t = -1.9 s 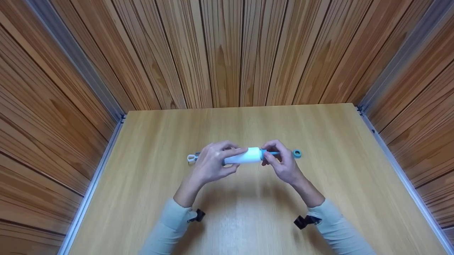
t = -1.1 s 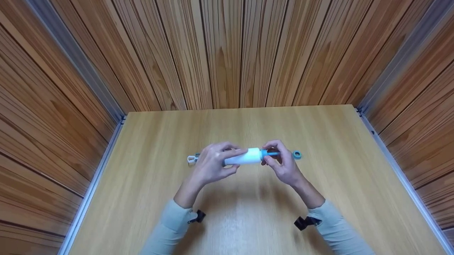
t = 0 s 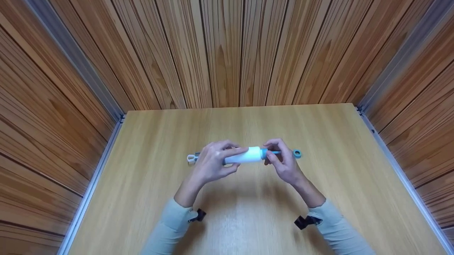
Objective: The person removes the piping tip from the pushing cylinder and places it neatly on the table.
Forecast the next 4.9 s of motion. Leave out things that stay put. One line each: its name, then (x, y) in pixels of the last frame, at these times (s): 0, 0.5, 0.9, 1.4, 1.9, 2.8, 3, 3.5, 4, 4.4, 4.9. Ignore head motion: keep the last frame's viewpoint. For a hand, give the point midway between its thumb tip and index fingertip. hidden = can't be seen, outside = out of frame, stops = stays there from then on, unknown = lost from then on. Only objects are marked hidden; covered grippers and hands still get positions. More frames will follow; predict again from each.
white piping syringe cylinder: (236, 155) (235, 155) (235, 156) (234, 155) (233, 155) (225, 156) (223, 156) (222, 164) (218, 168) (216, 172) (214, 174)
left hand: (247, 157) (246, 157) (246, 157) (246, 157) (246, 157) (236, 158) (235, 159) (233, 165) (229, 170) (225, 173) (222, 176)

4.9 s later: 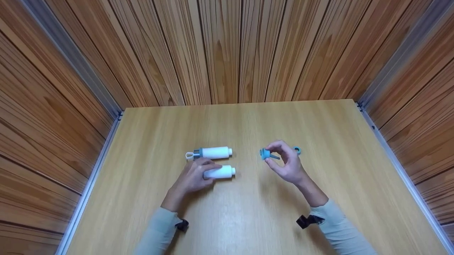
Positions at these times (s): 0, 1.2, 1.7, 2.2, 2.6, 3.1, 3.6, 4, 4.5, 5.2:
long blue piping tip: (272, 156) (272, 156) (272, 156) (271, 157) (270, 157) (267, 156) (263, 158) (261, 157) stops
blue screw ring: (265, 154) (265, 153) (265, 153) (265, 155) (264, 156) (261, 155) (257, 157) (254, 156) stops
left hand: (221, 173) (220, 173) (219, 172) (221, 168) (225, 163) (232, 159) (242, 156) (249, 157) (252, 157) (253, 158)
right hand: (269, 155) (270, 154) (269, 154) (268, 156) (267, 157) (264, 157) (259, 158) stops

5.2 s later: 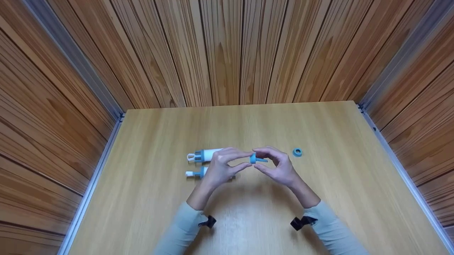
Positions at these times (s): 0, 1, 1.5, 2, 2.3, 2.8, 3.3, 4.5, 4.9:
long blue piping tip: (260, 159) (256, 158) (256, 159) (255, 159) (254, 158) (253, 158) (253, 159) (251, 159) (249, 158)

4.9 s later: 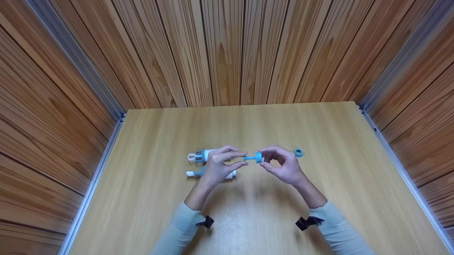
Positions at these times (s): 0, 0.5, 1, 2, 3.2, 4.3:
long blue piping tip: (250, 158) (249, 157) (253, 157) (272, 155) (274, 163) (271, 171)
blue screw ring: (258, 157) (264, 157) (270, 158) (297, 157) (301, 163) (301, 169)
left hand: (250, 159) (247, 159) (252, 158) (271, 156) (273, 164) (271, 171)
right hand: (264, 159) (269, 158) (277, 160) (304, 159) (306, 165) (306, 170)

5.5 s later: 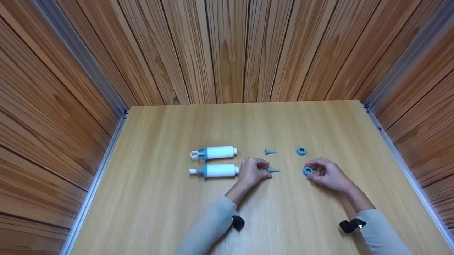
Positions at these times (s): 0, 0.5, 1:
left hand: (274, 170) (273, 165) (263, 162)
right hand: (310, 172) (312, 167) (316, 159)

